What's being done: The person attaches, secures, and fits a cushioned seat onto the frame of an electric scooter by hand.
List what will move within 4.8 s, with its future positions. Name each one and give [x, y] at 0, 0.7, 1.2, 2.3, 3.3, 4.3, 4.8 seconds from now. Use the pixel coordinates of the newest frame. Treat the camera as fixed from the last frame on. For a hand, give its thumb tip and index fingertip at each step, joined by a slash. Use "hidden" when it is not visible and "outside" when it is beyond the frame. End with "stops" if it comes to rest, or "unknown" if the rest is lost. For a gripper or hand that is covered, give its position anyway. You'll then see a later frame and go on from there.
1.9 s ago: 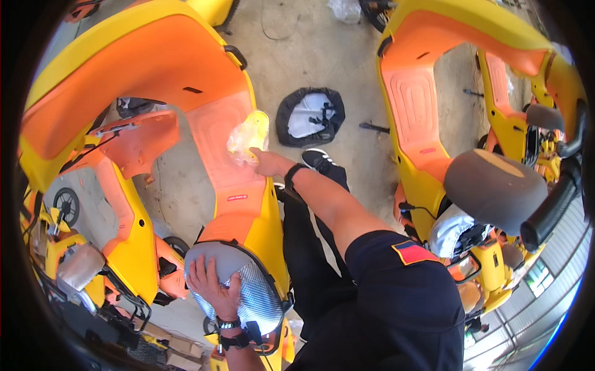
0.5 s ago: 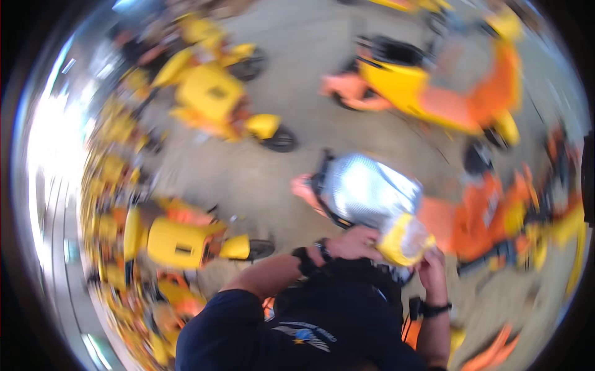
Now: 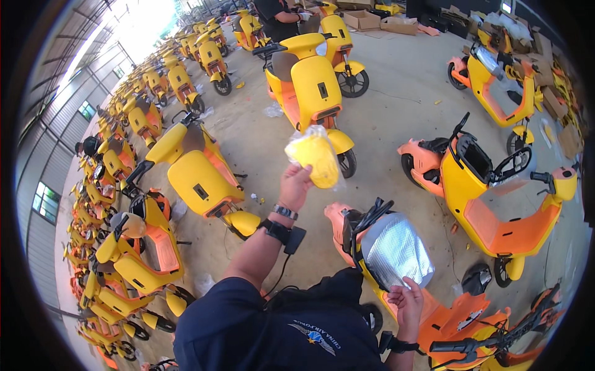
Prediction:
yellow plastic part in clear bag: [315, 159] [303, 141] [273, 218] [273, 137] [268, 84] [248, 67] [257, 57]
left hand: [310, 166]/[312, 160] [297, 148]/[296, 148] [281, 212]/[278, 217] [280, 137]/[274, 138] [268, 89]/[267, 87] [249, 68]/[248, 65] [242, 58]/[244, 56]
right hand: [408, 287]/[407, 278] [400, 292]/[399, 284] [392, 286]/[390, 279] [304, 277]/[300, 278] [335, 301]/[337, 304] [357, 255]/[358, 261] [327, 299]/[329, 303]

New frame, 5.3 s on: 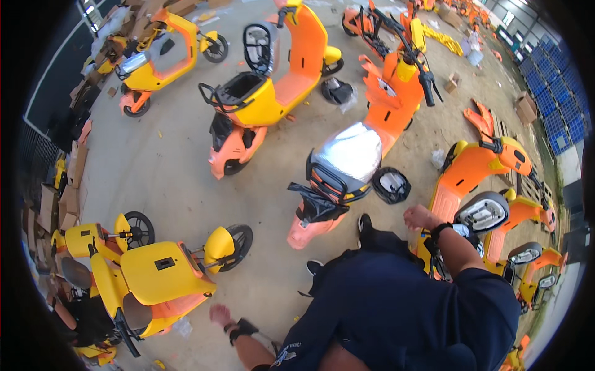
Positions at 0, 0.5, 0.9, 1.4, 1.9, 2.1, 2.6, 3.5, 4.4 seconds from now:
scooter seat with silver and grey cover: [350, 154] [350, 154] [341, 158] [343, 164] [343, 162] [340, 164] [334, 179] [335, 179] [338, 165]
left hand: [215, 310]/[215, 309] [308, 201]/[289, 194] [332, 183]/[315, 169] [332, 191]/[321, 180] [338, 164]/[326, 152] [353, 160]/[344, 143] [368, 170]/[356, 146] [370, 160]/[357, 142] [373, 158]/[366, 138]
right hand: [406, 217]/[405, 221] [383, 170]/[378, 165] [374, 159]/[370, 158] [377, 169]/[374, 169] [371, 174]/[369, 177] [369, 177]/[367, 180] [374, 172]/[375, 173] [376, 165]/[372, 169] [368, 169]/[366, 175]

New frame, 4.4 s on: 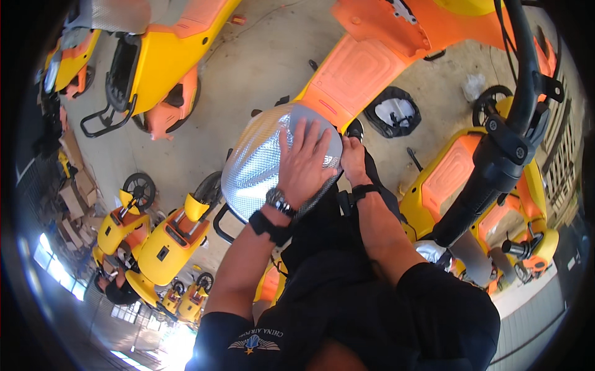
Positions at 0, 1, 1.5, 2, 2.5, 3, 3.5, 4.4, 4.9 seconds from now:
scooter seat with silver and grey cover: [282, 162] [283, 157] [287, 162] [297, 161] [298, 158] [293, 161] [301, 123] [310, 89] [334, 80]
left hand: [332, 173]/[325, 134] [326, 203]/[325, 194] [282, 162]/[268, 154] [283, 145]/[265, 132] [239, 153]/[246, 161] [227, 160]/[233, 160] [220, 121]/[225, 99] [303, 157]/[295, 126] [297, 117]/[308, 116]
right hand: [345, 139]/[341, 144] [349, 128]/[350, 127] [298, 102]/[298, 97] [308, 95]/[311, 100] [333, 134]/[340, 115] [339, 180]/[349, 146] [362, 187]/[367, 152] [360, 176]/[378, 173] [375, 175]/[395, 170]

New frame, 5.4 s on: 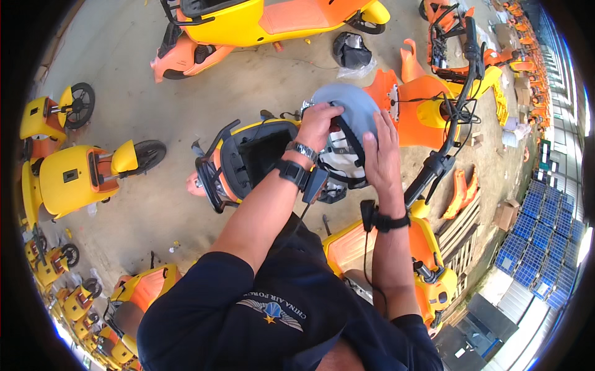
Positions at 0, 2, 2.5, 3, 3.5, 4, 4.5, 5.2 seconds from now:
scooter seat with silver and grey cover: [346, 130] [284, 162] [300, 165] [294, 164] [288, 155] [286, 159] [280, 161] [276, 163]
left hand: [346, 107]/[343, 111] [252, 146]/[244, 141] [273, 147]/[263, 144] [260, 137]/[257, 133] [253, 134]/[254, 133] [256, 135]/[253, 128] [252, 131]/[247, 129] [232, 129]/[226, 135]
right hand: [371, 137]/[382, 117] [329, 128]/[330, 136] [329, 125]/[332, 139] [329, 125]/[332, 135] [293, 120]/[291, 118] [255, 124]/[257, 131] [260, 122]/[260, 116] [323, 148]/[333, 138]

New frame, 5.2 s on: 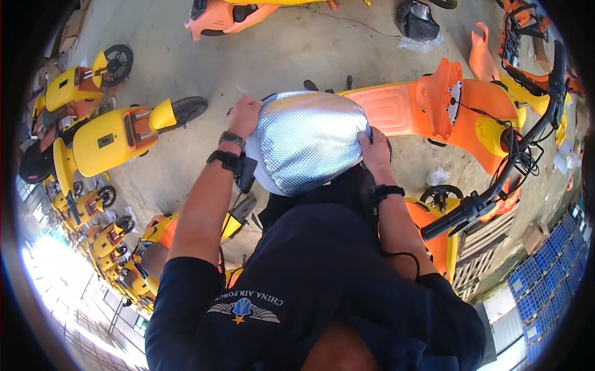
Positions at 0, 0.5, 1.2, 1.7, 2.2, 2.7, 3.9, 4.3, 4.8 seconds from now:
left hand: [262, 102]/[257, 106] [278, 136]/[263, 118] [343, 164]/[339, 165] [341, 163]/[337, 165] [341, 161]/[329, 160] [328, 165]/[316, 168] [330, 167]/[328, 167] [328, 175]/[323, 176] [334, 160]/[324, 163]
right hand: [360, 132]/[374, 121] [348, 132]/[361, 127] [346, 134]/[355, 143] [344, 131]/[350, 141] [350, 149]/[356, 145] [339, 155]/[348, 149] [346, 140]/[356, 146] [343, 143]/[343, 149] [342, 130]/[352, 133]

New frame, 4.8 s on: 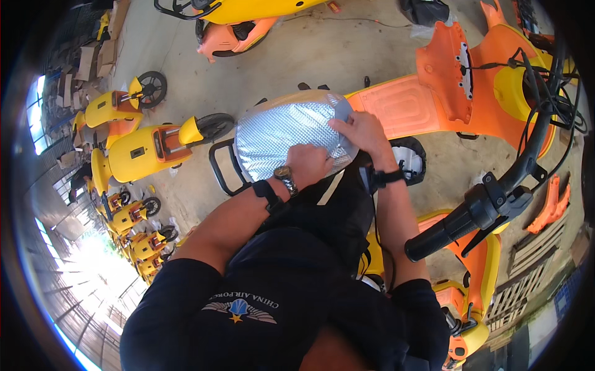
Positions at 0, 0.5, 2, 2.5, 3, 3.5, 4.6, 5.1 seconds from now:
scooter seat with silver and grey cover: [296, 136] [293, 137] [299, 139] [295, 135] [295, 135] [313, 137] [358, 110] [363, 113]
left hand: [331, 161]/[320, 164] [339, 157]/[329, 159] [322, 137]/[312, 131] [267, 171]/[272, 143] [247, 190]/[257, 158] [265, 197]/[291, 158] [340, 169]/[392, 135] [346, 176]/[396, 144]
right hand: [334, 125]/[351, 130] [324, 119]/[334, 128] [337, 157]/[344, 151] [310, 164]/[315, 162] [324, 160]/[314, 166] [343, 168]/[338, 162] [370, 158]/[384, 141] [373, 167]/[381, 155]

